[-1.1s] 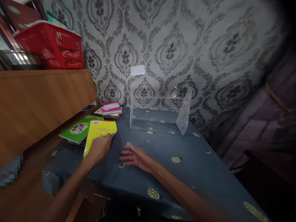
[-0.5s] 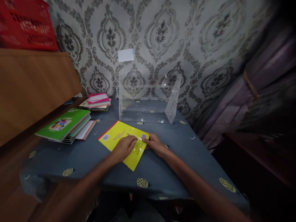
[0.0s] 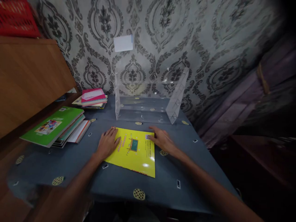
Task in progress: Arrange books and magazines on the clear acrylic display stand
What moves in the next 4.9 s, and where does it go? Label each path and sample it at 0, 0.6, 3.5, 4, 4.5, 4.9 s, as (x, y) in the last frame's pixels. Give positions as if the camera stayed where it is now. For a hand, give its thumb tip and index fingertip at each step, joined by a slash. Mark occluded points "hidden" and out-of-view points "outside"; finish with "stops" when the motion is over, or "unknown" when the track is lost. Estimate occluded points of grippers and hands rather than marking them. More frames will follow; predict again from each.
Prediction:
yellow workbook with red bottom stripe: (131, 149) (130, 151) (125, 146) stops
right hand: (148, 136)/(147, 129) (122, 145)/(126, 133) unknown

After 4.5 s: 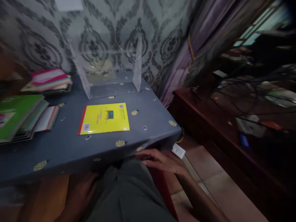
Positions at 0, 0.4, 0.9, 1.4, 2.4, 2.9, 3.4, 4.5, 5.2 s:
right hand: (141, 161)/(135, 155) (116, 115)/(109, 111) (116, 112)/(112, 108) (118, 109)/(114, 105) (121, 109)/(120, 104) (121, 109)/(120, 104) (106, 119)/(103, 112) (125, 118)/(121, 113) (121, 138)/(117, 126)

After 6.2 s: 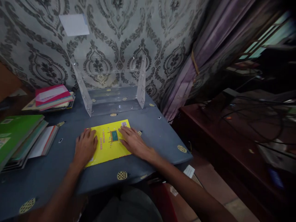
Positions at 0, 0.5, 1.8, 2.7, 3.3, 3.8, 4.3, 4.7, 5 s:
left hand: (96, 136)/(96, 132) (96, 136)/(97, 132) (99, 142)/(98, 151) (92, 136)/(91, 139) (95, 133)/(97, 133) (95, 133)/(98, 128) (97, 133)/(99, 130) (118, 129)/(121, 127) (123, 142)/(129, 139)
right hand: (122, 140)/(118, 132) (131, 144)/(127, 136) (130, 141)/(130, 137) (119, 126)/(123, 130) (97, 133)/(92, 131) (105, 127)/(101, 127) (123, 122)/(119, 122) stops

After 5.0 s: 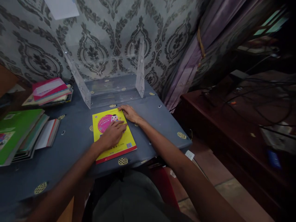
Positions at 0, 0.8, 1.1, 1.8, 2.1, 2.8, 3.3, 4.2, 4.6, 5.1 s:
left hand: (122, 131)/(128, 129) (130, 152)/(133, 149) (128, 150)/(132, 146) (127, 153)/(134, 149) (109, 135)/(114, 132) (98, 122)/(101, 120) (98, 121)/(101, 120) (98, 121)/(101, 118) (97, 121)/(100, 118) (96, 121)/(98, 118)
right hand: (123, 111)/(117, 111) (123, 111)/(117, 111) (122, 112)/(117, 111) (121, 113)/(117, 112) (121, 114)/(117, 113) (106, 160)/(94, 171) (127, 152)/(123, 155) (115, 114)/(114, 109) (118, 114)/(118, 109) (118, 114)/(120, 107)

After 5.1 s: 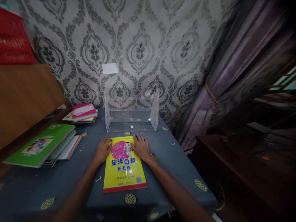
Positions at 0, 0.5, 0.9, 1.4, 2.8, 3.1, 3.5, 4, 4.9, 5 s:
yellow workbook with red bottom stripe: (123, 161) (123, 161) (123, 161) (123, 161) (122, 159) (122, 156) (124, 155) (121, 139) stops
left hand: (111, 144)/(113, 142) (111, 144)/(112, 142) (110, 144)/(113, 143) (114, 156)/(113, 148) (112, 148)/(113, 149) (111, 144)/(112, 147) (113, 143)/(111, 146) (114, 134)/(109, 132) (111, 135)/(111, 134) (108, 134)/(107, 135)
right hand: (131, 143)/(133, 136) (133, 152)/(135, 143) (132, 183)/(134, 162) (133, 187)/(134, 163) (128, 165)/(129, 151) (127, 156)/(133, 143) (131, 150)/(131, 145) (129, 137)/(132, 134) (130, 140)/(130, 138) (131, 139)/(129, 137)

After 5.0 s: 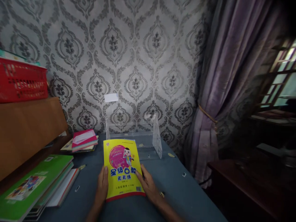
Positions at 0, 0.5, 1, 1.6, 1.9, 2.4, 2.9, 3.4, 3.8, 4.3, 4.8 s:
yellow workbook with red bottom stripe: (123, 170) (125, 169) (125, 172) (125, 171) (123, 174) (126, 173) (127, 172) (126, 164) (124, 162) (121, 155) (121, 121)
left hand: (109, 166)/(108, 167) (113, 166)/(111, 163) (111, 169)/(112, 165) (110, 166)/(113, 162) (112, 165)/(114, 162) unknown
right hand: (134, 173)/(132, 169) (138, 168)/(133, 168) (139, 169)/(134, 169) (138, 169)/(132, 171) (136, 173)/(131, 177) (138, 173)/(134, 179) (141, 170)/(135, 177) (140, 164)/(136, 169) (136, 166)/(136, 167) (133, 159)/(137, 163) (133, 125)/(137, 129)

